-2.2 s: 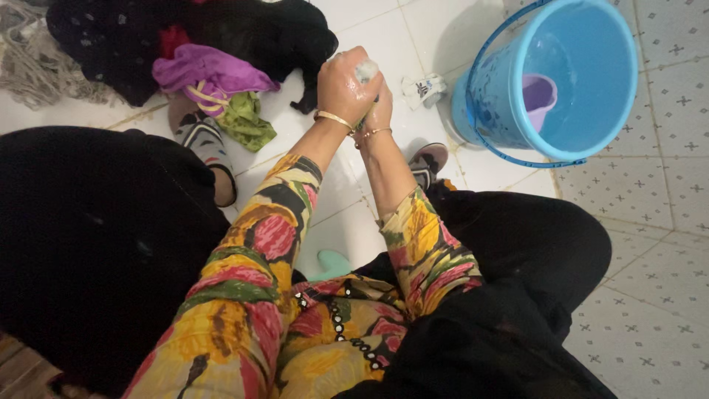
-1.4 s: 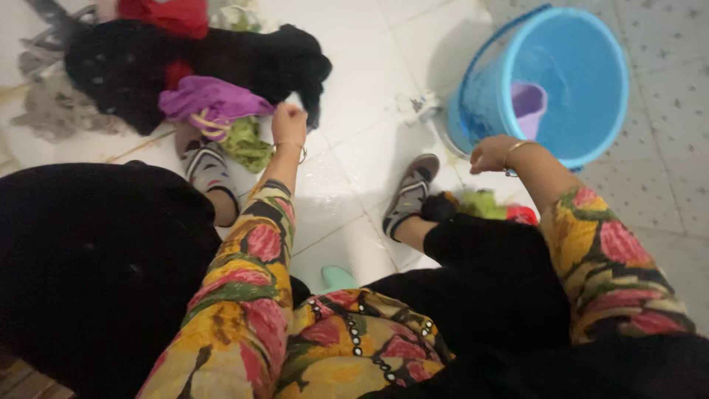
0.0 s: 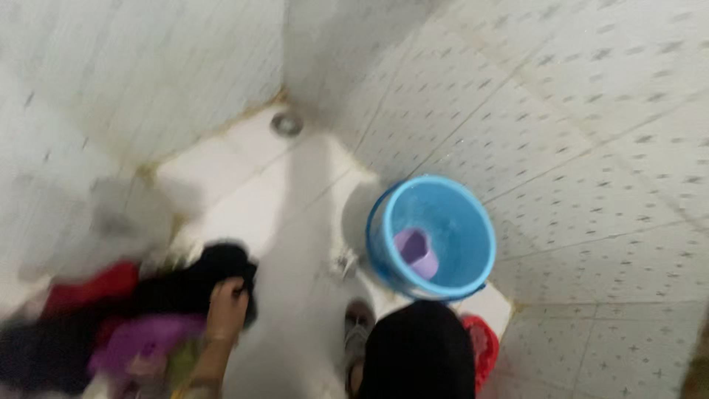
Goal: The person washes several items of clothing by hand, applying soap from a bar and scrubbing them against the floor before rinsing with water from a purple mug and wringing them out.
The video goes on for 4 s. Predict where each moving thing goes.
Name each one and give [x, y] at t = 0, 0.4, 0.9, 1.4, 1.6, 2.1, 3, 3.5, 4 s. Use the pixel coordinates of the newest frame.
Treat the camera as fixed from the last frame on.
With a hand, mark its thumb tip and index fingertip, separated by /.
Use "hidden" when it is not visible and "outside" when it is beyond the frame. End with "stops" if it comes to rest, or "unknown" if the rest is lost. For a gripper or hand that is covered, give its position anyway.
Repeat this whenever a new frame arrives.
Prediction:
purple tank top with yellow trim: [146, 341] [146, 341] [137, 320] [258, 273] [243, 286] [257, 290] [314, 275] [294, 255] [296, 240]
purple plastic mug: [415, 252] [415, 252] [415, 252] [425, 235] [436, 226] [352, 288] [335, 328] [445, 243] [448, 238]
left hand: [244, 295]/[240, 283] [195, 361]/[175, 349] [146, 319]/[138, 326] [259, 260]/[254, 242] [237, 292]/[237, 293] [297, 288]/[300, 286] [314, 266]/[313, 269] [313, 228]/[308, 231] [290, 217]/[289, 221]
right hand: [534, 84]/[559, 62] [365, 255]/[360, 227] [432, 250]/[437, 216] [415, 246]/[432, 240] [432, 246]/[446, 240] [363, 316]/[377, 290] [342, 316]/[360, 303] [443, 255]/[451, 256] [314, 270]/[306, 267]

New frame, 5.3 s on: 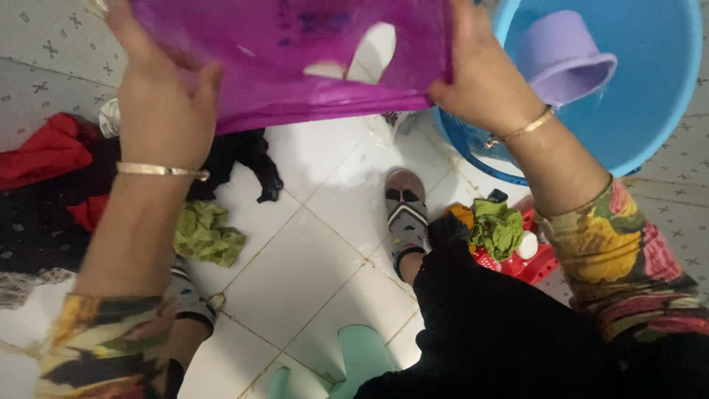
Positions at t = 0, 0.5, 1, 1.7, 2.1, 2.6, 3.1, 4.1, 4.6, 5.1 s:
purple tank top with yellow trim: [305, 61] [329, 115] [329, 115] [329, 115] [316, 123] [317, 137] [320, 135] [324, 144] [324, 138] [298, 162]
soap bar in white printed wrapper: [387, 122] [387, 122] [387, 122] [390, 108] [314, 151] [291, 181] [307, 176] [344, 85] [384, 104] [424, 123]
left hand: [209, 76]/[110, 4] [289, 206]/[278, 189] [310, 183]/[305, 139] [314, 180]/[299, 144] [322, 217]/[303, 183] [320, 238]/[304, 199] [317, 244]/[303, 200] [312, 240]/[295, 198] [300, 220]/[291, 189] [285, 166]/[296, 160]
right hand: [436, 81]/outside [410, 199]/[399, 189] [486, 118]/[485, 119] [384, 118]/[392, 81] [324, 165]/[322, 147] [307, 194]/[299, 189] [330, 180]/[330, 180] [359, 106]/[352, 96] [395, 102]/[398, 85] [310, 155]/[311, 156]

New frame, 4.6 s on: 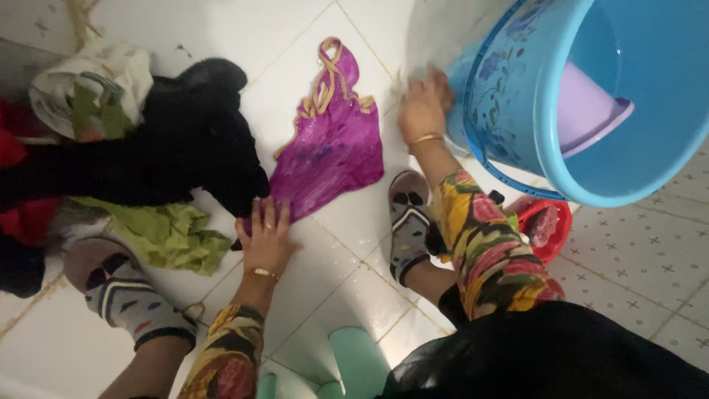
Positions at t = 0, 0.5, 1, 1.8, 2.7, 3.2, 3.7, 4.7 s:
purple tank top with yellow trim: [330, 150] [300, 177] [338, 281] [329, 330] [319, 326] [313, 324] outside [520, 279]
soap bar in white printed wrapper: [401, 113] [446, 141] stops
left hand: [295, 232]/[285, 198] [282, 180]/[294, 172] [317, 237]/[303, 237] [299, 292]/[295, 267] [343, 359]/[328, 367] [331, 370]/[308, 355] [222, 258]/[217, 261] [247, 240]/[235, 231]
right hand: [407, 103]/[412, 83] [311, 166]/[311, 166] [347, 246]/[328, 242] [336, 319]/[315, 297] [318, 255]/[308, 261] [309, 261]/[314, 243] outside [528, 266]/[536, 246]

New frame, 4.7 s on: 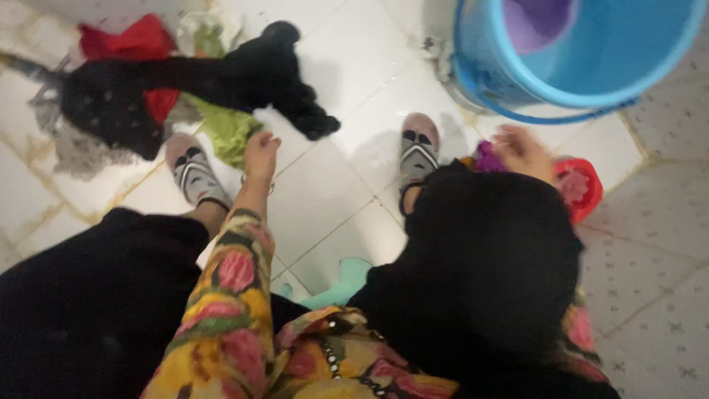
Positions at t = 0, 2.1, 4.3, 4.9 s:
purple plastic mug: [538, 20] [538, 20] [538, 20] [585, 17]
long black garment: [255, 78] [361, 91] [360, 30] [366, 59]
left hand: [277, 139]/[270, 133] [299, 112]/[307, 112] [242, 72]/[231, 63] [307, 180]/[299, 171]
right hand: [493, 142]/[501, 125] outside/[428, 7] unknown

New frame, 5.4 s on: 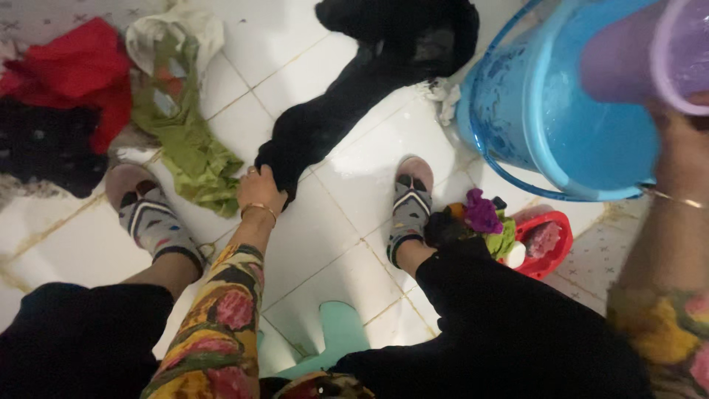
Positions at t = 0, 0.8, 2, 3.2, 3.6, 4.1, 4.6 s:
purple plastic mug: [654, 55] [354, 173] [558, 24] outside stops
long black garment: [360, 83] [369, 82] [351, 92] [361, 111] [346, 113] [363, 110] [352, 114]
soap bar in white printed wrapper: [444, 99] [444, 99] [444, 99] [302, 165] [396, 77] [288, 169] [275, 194]
left hand: [288, 193]/[268, 174] [304, 157]/[299, 163] [293, 234]/[284, 196] [292, 242]/[279, 249] [288, 246]/[288, 235] [297, 249]/[295, 239] [282, 269]/[275, 262]
right hand: [634, 118]/[657, 121] [376, 195]/[387, 170] [519, 92]/[535, 75] [316, 163]/[306, 150] [404, 78]/[399, 74] [292, 184]/[292, 172] [306, 173]/[306, 167]

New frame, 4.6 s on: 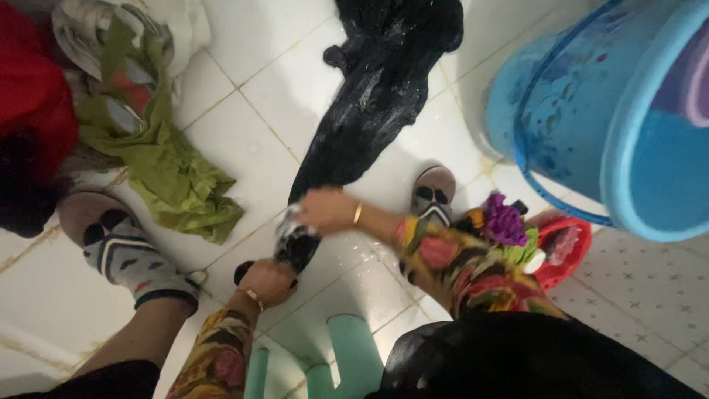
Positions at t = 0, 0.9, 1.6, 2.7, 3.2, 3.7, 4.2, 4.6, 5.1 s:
long black garment: [366, 105] [371, 106] [348, 114] [362, 101] [325, 127] [315, 161] [319, 130] [319, 128] [326, 138]
soap bar in white printed wrapper: [291, 225] [444, 76] [397, 71] [464, 92] stops
left hand: [295, 285]/[286, 276] [298, 235]/[284, 224] [345, 161]/[305, 122] [327, 134]/[287, 106] [328, 123]/[331, 125] [316, 222]/[307, 171] [310, 141]/[313, 123] [307, 147]/[316, 111] [318, 139]/[324, 118]
right hand: [320, 185]/[318, 177] [439, 75]/[464, 58] [370, 106]/[417, 81] [370, 111]/[408, 90] [337, 127]/[334, 122] [318, 216]/[327, 164] [323, 151]/[328, 112] [313, 161]/[326, 108] [320, 149]/[333, 114]

